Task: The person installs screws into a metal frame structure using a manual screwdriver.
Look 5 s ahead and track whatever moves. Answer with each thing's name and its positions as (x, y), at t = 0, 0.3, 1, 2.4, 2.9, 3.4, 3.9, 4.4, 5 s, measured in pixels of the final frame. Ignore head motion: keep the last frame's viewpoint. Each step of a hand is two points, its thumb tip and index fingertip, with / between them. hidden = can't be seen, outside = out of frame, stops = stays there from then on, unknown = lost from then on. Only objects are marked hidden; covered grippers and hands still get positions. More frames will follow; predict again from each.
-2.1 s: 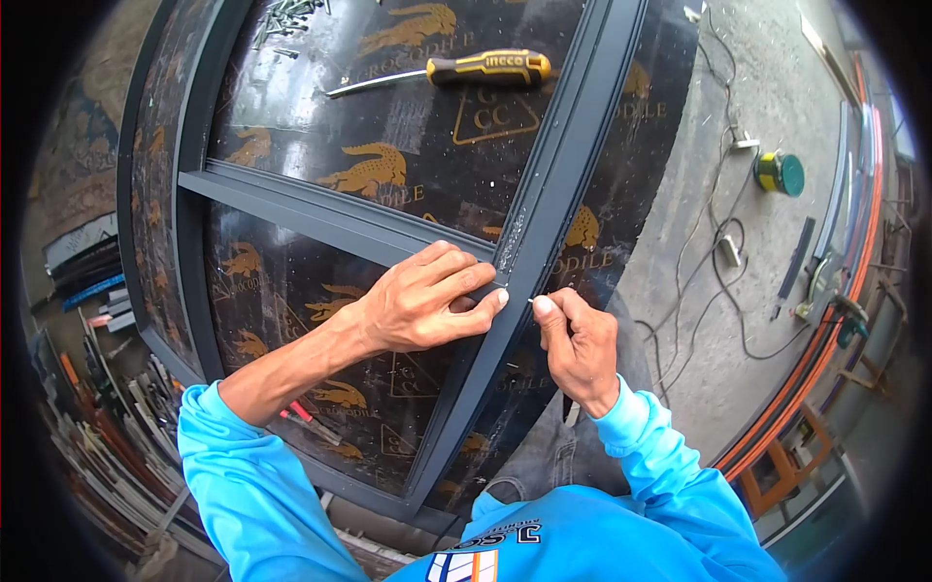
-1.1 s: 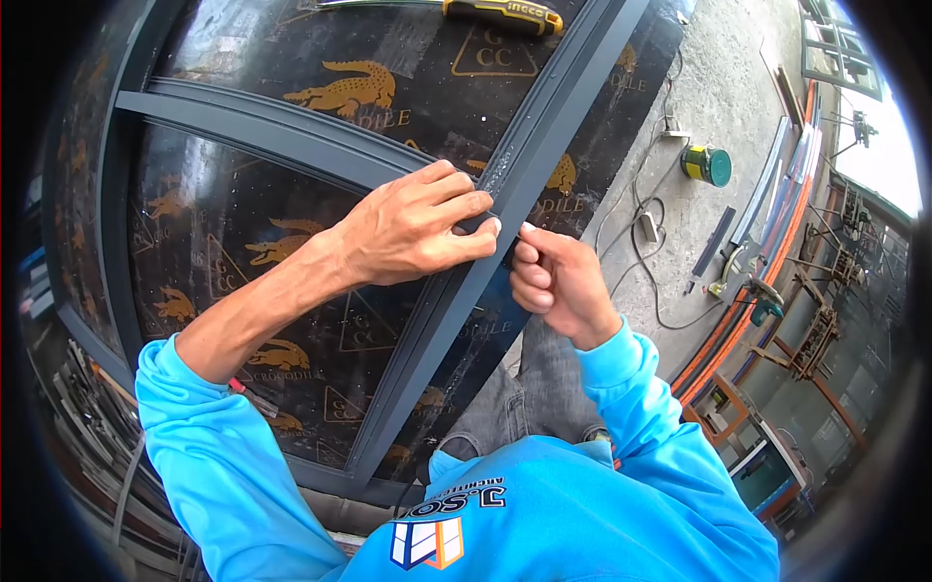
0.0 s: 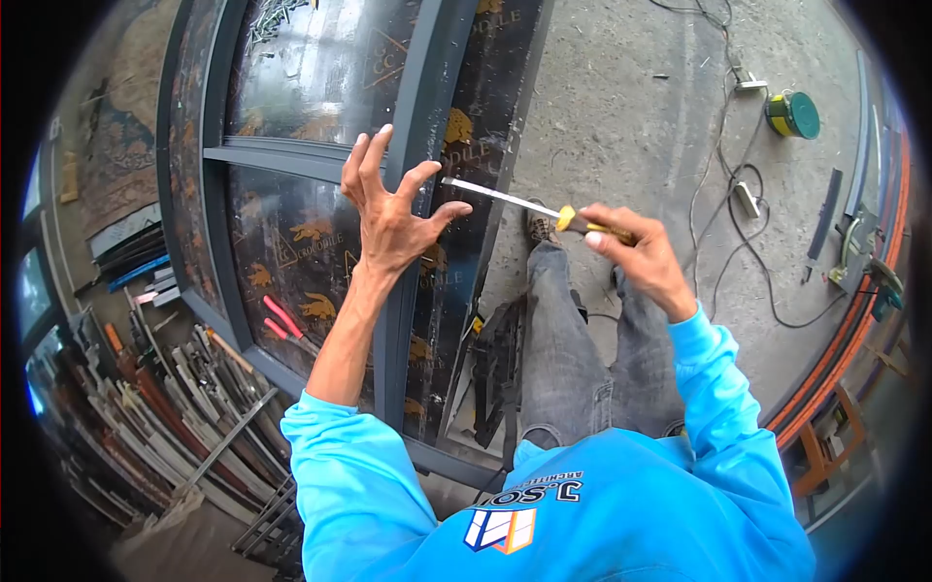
yellow and black screwdriver: (561, 218) (536, 224) (529, 247) (541, 226) (548, 226) (535, 235) (547, 220) (542, 229) (536, 226)
small silver screw: (446, 180) (431, 191) (410, 186) stops
left hand: (468, 204)/(439, 172) (435, 194)/(433, 190) (448, 201)/(447, 195) (331, 144)/(282, 180) (340, 155)/(300, 150) (342, 155)/(312, 150) stops
right hand: (590, 240)/(582, 214) (565, 243)/(558, 221) (561, 267)/(558, 224) (567, 255)/(550, 218) (564, 223)/(548, 221) (551, 248)/(536, 247) (550, 248)/(546, 222) (554, 235)/(545, 228) (540, 245)/(528, 253)

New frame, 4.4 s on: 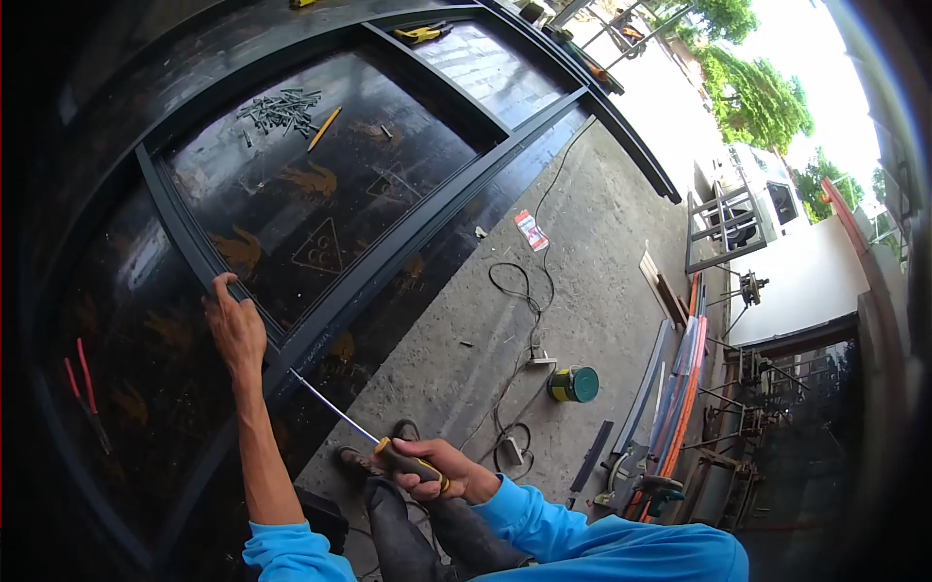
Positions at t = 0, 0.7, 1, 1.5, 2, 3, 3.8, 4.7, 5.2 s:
left hand: (241, 302)/(231, 279) (240, 299)/(230, 277) (242, 299)/(231, 279) (243, 297)/(230, 279) (243, 297)/(231, 280) (249, 298)/(235, 278) (262, 318)/(241, 334) stops
right hand: (395, 452)/(383, 445) (387, 456)/(368, 459) (383, 459)/(386, 432) (387, 453)/(390, 432) (382, 450)/(385, 427) (391, 446)/(383, 443) (398, 444)/(380, 452) (395, 459)/(403, 432) (394, 443)/(375, 450)

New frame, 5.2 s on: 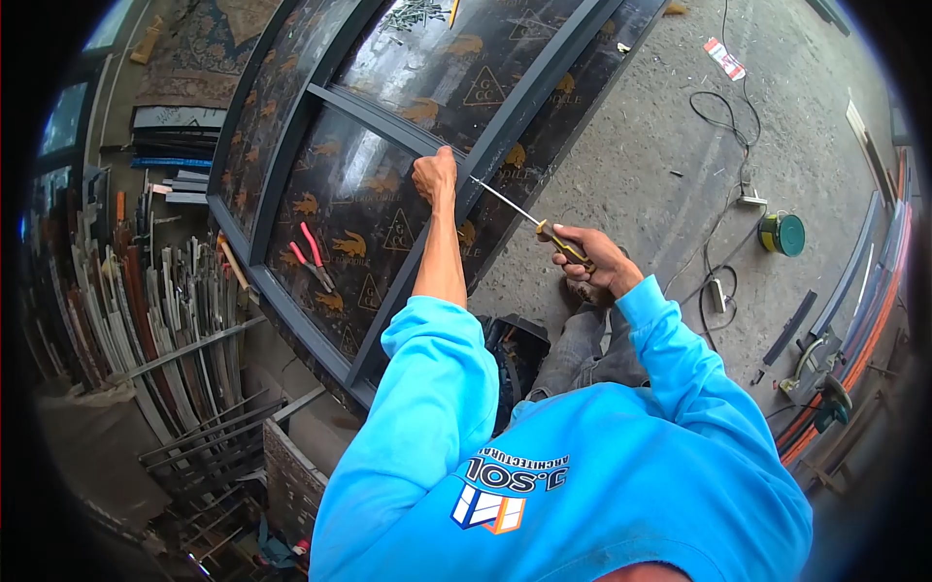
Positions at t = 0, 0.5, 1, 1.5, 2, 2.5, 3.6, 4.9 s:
yellow and black screwdriver: (540, 227) (540, 229) (541, 226) (545, 222) (622, 233) hidden (742, 54) (698, 11)
small silver screw: hidden hidden hidden (412, 66) (412, 66) (420, 53) (667, 12) outside
left hand: (445, 148)/(438, 164) (445, 149)/(437, 166) (443, 153)/(436, 173) (442, 151)/(435, 174) (444, 152)/(437, 174) (431, 51)/(417, 68) (667, 0)/(668, 7) outside
right hand: (555, 230)/(542, 239) (550, 238)/(550, 236) (555, 234)/(550, 239) (557, 223)/(551, 230) (639, 234)/(629, 248) (751, 325)/(748, 336) (756, 63)/(745, 61) (711, 25)/(704, 16)

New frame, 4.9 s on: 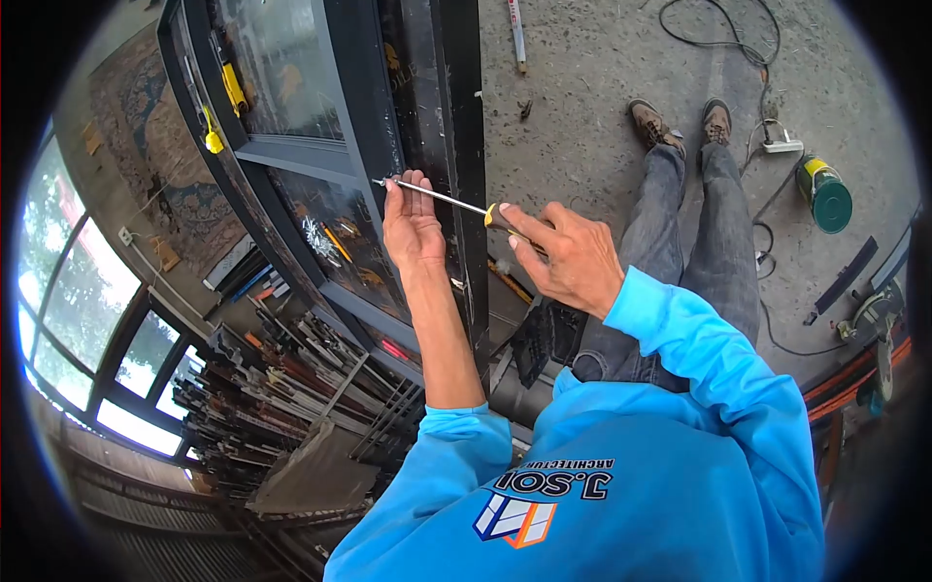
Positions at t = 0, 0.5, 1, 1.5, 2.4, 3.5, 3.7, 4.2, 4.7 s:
yellow and black screwdriver: (491, 215) (487, 206) (485, 192) (485, 189) (480, 194) (484, 201) (481, 198) (491, 197) (488, 194)
left hand: (387, 182)/(399, 176) (392, 181)/(401, 179) (396, 182)/(401, 180) (396, 183)/(399, 180) (396, 182)/(398, 178) (327, 178)/(331, 184) (347, 149)/(314, 172) (349, 154)/(322, 148) (350, 154)/(323, 150)
right hand: (518, 245)/(508, 211) (515, 230)/(506, 200) (520, 218)/(499, 184) (523, 214)/(498, 184) (519, 220)/(485, 191) (521, 236)/(516, 189) (525, 228)/(512, 184) (531, 229)/(548, 165) (538, 196)/(555, 158)

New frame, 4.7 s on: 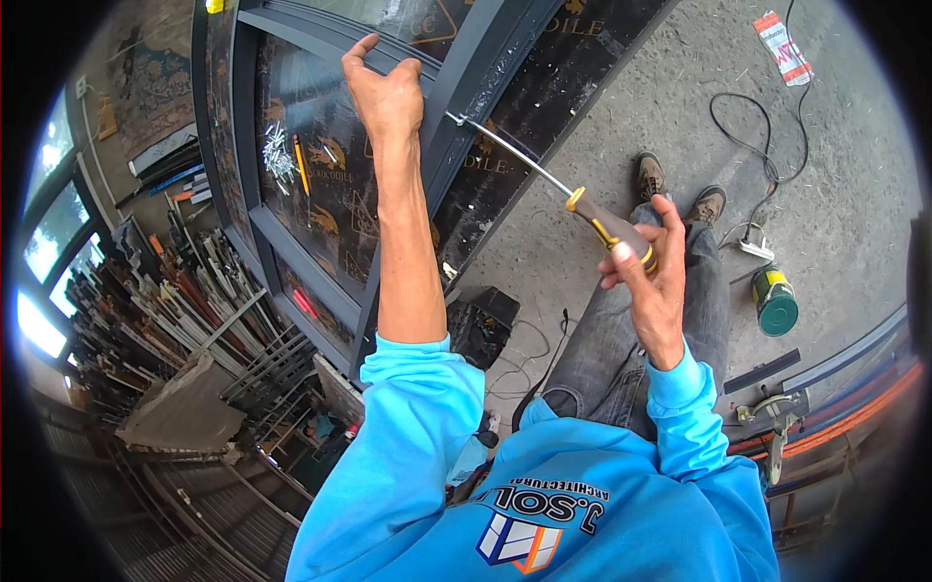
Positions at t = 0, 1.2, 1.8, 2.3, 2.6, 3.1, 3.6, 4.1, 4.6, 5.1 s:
left hand: (411, 65)/(374, 44) (404, 93)/(417, 77) (401, 91)/(415, 74) (400, 102)/(415, 75) (400, 102)/(416, 73) (412, 96)/(418, 70) stops
right hand: (647, 235)/(654, 199) (612, 254)/(659, 198) (589, 255)/(615, 216) (598, 228)/(598, 220) (606, 230)/(619, 183) (595, 230)/(602, 191) (588, 245)/(599, 204) (588, 245)/(599, 202) (589, 245)/(604, 203) (603, 217)/(622, 188)

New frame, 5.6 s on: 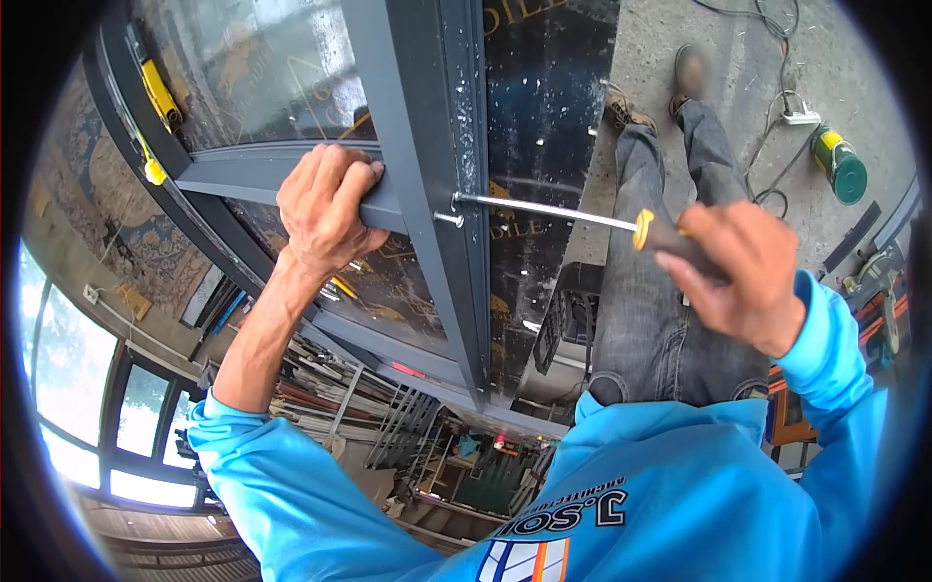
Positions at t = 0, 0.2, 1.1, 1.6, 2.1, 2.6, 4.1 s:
yellow and black screwdriver: (642, 228) (632, 243) (636, 244) (636, 246) (630, 238) (637, 236) hidden
left hand: (384, 195)/(370, 170) (384, 203)/(370, 172) (379, 217)/(373, 176) (383, 218)/(374, 176) (391, 208)/(380, 166) (441, 227)/(398, 195) (355, 295)/(354, 286)
right hand: (665, 247)/(664, 208) (657, 253)/(635, 280) (664, 260)/(641, 276) (658, 281)/(640, 259) (647, 274)/(638, 237) (653, 216)/(630, 258) (808, 310)/(809, 308)

